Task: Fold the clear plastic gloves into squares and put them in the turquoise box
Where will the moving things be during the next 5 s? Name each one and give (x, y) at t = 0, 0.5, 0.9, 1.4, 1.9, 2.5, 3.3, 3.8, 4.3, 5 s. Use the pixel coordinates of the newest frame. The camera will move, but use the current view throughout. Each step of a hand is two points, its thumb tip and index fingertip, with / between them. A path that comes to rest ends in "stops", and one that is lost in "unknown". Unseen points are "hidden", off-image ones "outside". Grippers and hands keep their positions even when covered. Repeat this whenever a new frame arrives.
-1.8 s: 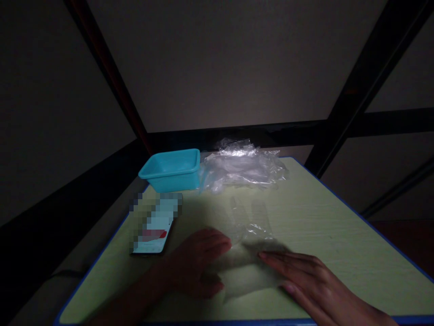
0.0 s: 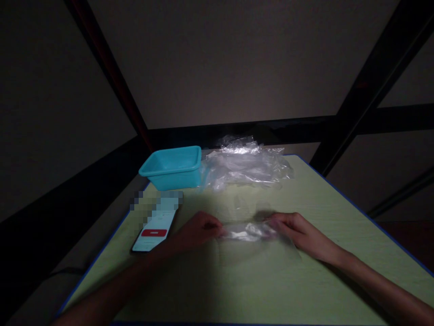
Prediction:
clear plastic glove: (250, 235) (246, 222) (243, 218) (243, 214) stops
left hand: (223, 231)/(220, 241) (217, 225)/(220, 219) (219, 223)/(221, 210) (220, 222)/(219, 208) (223, 227)/(218, 207) (223, 234)/(217, 206) (221, 231)/(214, 204) (222, 233)/(214, 204) (221, 229)/(212, 204) (221, 226)/(209, 202)
right hand: (268, 221)/(272, 239) (270, 218)/(264, 212) (264, 210)/(258, 205) (264, 210)/(258, 201) (268, 217)/(265, 200) (269, 218)/(263, 201) (269, 221)/(261, 202) (271, 220)/(263, 203) (271, 223)/(267, 206) (268, 221)/(267, 206)

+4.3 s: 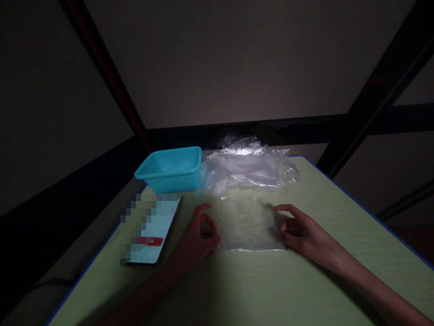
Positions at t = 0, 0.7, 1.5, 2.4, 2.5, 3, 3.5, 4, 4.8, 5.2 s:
clear plastic glove: (247, 222) (246, 220) (250, 235) (251, 239) (251, 238) (250, 241) (251, 241) (251, 241) (253, 236) (272, 241)
left hand: (222, 239)/(212, 210) (222, 236)/(209, 207) (216, 254)/(203, 224) (216, 253)/(206, 222) (216, 252)/(206, 221) (212, 253)/(217, 232) (244, 294)/(248, 241) (233, 281)/(243, 247) (226, 258)/(234, 261) (222, 234)/(222, 241)
right hand: (277, 233)/(272, 213) (274, 231)/(272, 212) (284, 253)/(288, 235) (281, 252)/(285, 233) (280, 253)/(284, 233) (287, 251)/(279, 239) (270, 300)/(254, 239) (282, 284)/(261, 249) (291, 255)/(280, 257) (316, 230)/(314, 237)

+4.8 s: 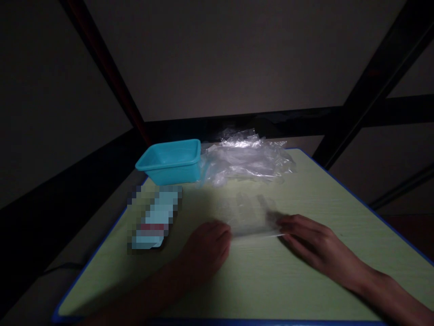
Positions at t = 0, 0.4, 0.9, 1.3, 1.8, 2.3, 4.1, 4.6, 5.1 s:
clear plastic glove: (251, 221) (267, 220) (249, 233) (247, 234) (241, 229) (239, 234) (251, 213) stops
left hand: (226, 240)/(233, 244) (222, 216)/(222, 222) (223, 206)/(221, 209) (221, 200)/(220, 199) (206, 191)/(203, 188) (216, 206)/(221, 204) unknown
right hand: (285, 236)/(276, 238) (307, 209)/(306, 217) (266, 206)/(268, 203) (269, 212)/(270, 217) (281, 245)/(269, 236) (251, 232)/(237, 211) (254, 240)/(239, 210) (255, 240)/(239, 209) (252, 235)/(242, 200)

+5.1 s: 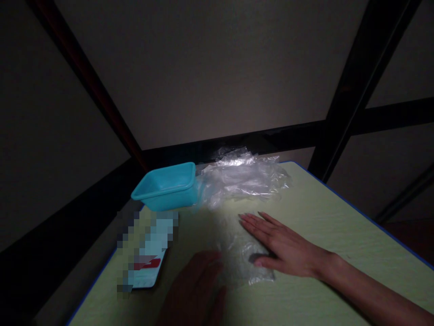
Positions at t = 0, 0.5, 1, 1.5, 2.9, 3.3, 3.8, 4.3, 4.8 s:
left hand: (215, 294)/(221, 274) (252, 272)/(244, 227) (253, 267)/(248, 226) outside/(279, 266) outside/(280, 272) outside/(283, 282) outside/(285, 286) (279, 324)/(289, 300) outside/(285, 307)
right hand: (251, 265)/(239, 223) (256, 274)/(244, 221) (258, 248)/(244, 216) (261, 240)/(245, 231) (259, 232)/(247, 216) (258, 242)/(248, 214) stops

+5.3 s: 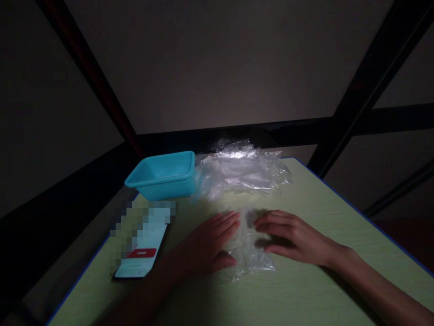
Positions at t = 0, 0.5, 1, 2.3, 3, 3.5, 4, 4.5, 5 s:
clear plastic glove: (244, 243) (244, 243) (244, 243) (243, 232) (241, 234) (239, 231) (240, 231) (241, 230) (238, 223)
left hand: (237, 268)/(240, 224) (239, 272)/(241, 227) (238, 272)/(241, 228) (237, 255)/(244, 250) (230, 266)/(234, 244) (215, 252)/(226, 240) (216, 250)/(227, 247) (217, 243)/(225, 245) (213, 234)/(215, 219)
right hand: (263, 253)/(252, 233) (277, 273)/(282, 277) (270, 267)/(277, 278) (266, 266)/(250, 246) (266, 251)/(248, 242) (269, 246)/(251, 239) (270, 247)/(254, 243) (265, 236)/(270, 251) (251, 218)/(261, 228)

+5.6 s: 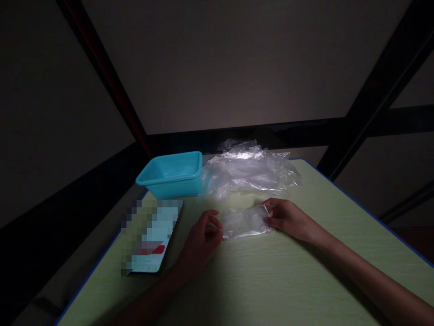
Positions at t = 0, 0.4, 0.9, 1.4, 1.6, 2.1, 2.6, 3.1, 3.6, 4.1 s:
clear plastic glove: (245, 223) (244, 222) (245, 226) (245, 227) (243, 227) (244, 228) (245, 242) (248, 237) stops
left hand: (220, 232)/(219, 217) (220, 233)/(217, 218) (220, 234)/(218, 218) (221, 233)/(221, 223) (220, 230)/(219, 223) (219, 229)/(219, 224) (218, 232)/(223, 223) (235, 261)/(246, 252) (237, 260)/(247, 255) (236, 260)/(247, 245)
right hand: (266, 221)/(260, 212) (267, 219)/(260, 210) (268, 218)/(261, 204) (266, 213)/(254, 212) (248, 236)/(239, 215) (247, 261)/(234, 224) (261, 228)/(247, 219) (263, 218)/(267, 221) (263, 215)/(266, 219) (261, 213)/(263, 219)

